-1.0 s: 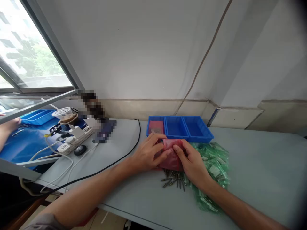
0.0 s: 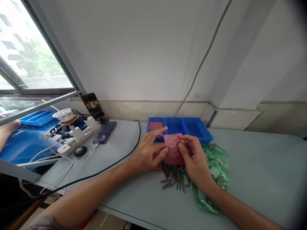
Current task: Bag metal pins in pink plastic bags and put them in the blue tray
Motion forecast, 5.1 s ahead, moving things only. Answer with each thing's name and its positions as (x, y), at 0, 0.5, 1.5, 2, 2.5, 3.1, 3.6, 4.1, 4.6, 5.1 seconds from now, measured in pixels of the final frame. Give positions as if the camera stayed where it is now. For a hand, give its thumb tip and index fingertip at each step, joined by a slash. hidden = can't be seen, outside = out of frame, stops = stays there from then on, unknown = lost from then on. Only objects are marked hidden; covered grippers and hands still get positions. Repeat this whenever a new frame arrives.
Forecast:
pink plastic bag: (174, 149) (173, 147) (174, 155) (174, 145) (174, 139) (171, 145) (173, 143) stops
left hand: (166, 150)/(168, 148) (166, 148)/(167, 148) (169, 158)/(167, 157) (162, 147)/(167, 148) (163, 148)/(167, 147) (169, 156)/(166, 156) (168, 154)/(169, 153) stops
right hand: (180, 143)/(180, 138) (179, 144)/(181, 137) (180, 143)/(180, 141) (187, 140)/(178, 147) (187, 140)/(181, 152) (174, 144)/(175, 152) (178, 143)/(177, 150) stops

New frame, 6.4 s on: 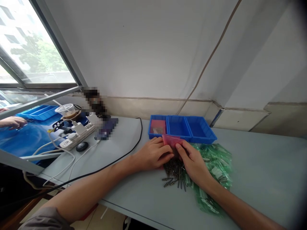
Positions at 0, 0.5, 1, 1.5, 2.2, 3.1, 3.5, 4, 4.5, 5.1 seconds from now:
left hand: (173, 156)/(170, 156) (172, 154)/(173, 152) (168, 149)/(171, 142) (168, 148)/(171, 141) (169, 150)/(172, 142) (170, 150)/(173, 141) (170, 150)/(174, 141) stops

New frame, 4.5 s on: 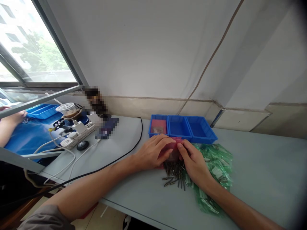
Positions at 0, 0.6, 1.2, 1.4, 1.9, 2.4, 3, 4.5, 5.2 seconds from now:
pink plastic bag: (174, 148) (174, 147) (174, 147) (174, 146) (173, 144) (175, 146) (174, 146) (177, 137) (172, 130)
left hand: (171, 152)/(175, 143) (171, 151)/(176, 143) (175, 156)/(175, 144) (173, 152)/(173, 143) (164, 147)/(174, 140) (167, 145)/(171, 140) (171, 151)/(167, 153) (167, 144)/(173, 141) (162, 137)/(167, 133)
right hand: (177, 143)/(178, 152) (177, 143)/(176, 151) (181, 142)/(180, 145) (180, 143)/(179, 146) (182, 143)/(181, 145) (179, 145)/(177, 141) (181, 141)/(185, 140) (183, 140)/(185, 141) (182, 141)/(187, 140)

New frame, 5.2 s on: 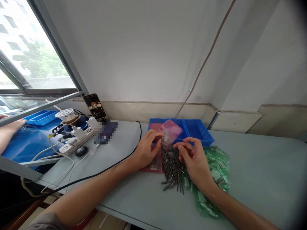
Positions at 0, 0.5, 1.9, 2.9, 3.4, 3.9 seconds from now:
pink plastic bag: (169, 133) (161, 131) (155, 128) (155, 129) (158, 127) (156, 130)
left hand: (160, 140)/(164, 137) (155, 138)/(160, 131) (149, 133)/(154, 131) (154, 134)/(154, 128) (156, 134)/(158, 131) (154, 133)/(155, 129)
right hand: (179, 144)/(185, 143) (177, 146)/(177, 140) (178, 145)/(177, 142) (176, 146)/(173, 146) (173, 148)/(171, 150) (174, 148)/(171, 151)

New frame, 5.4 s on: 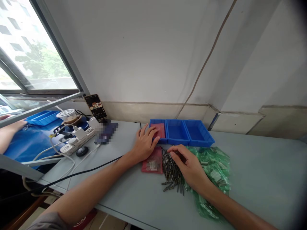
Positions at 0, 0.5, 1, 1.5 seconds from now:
right hand: (172, 151)/(168, 153) (168, 160)/(161, 159) (168, 160)/(161, 160) (167, 163)/(158, 165)

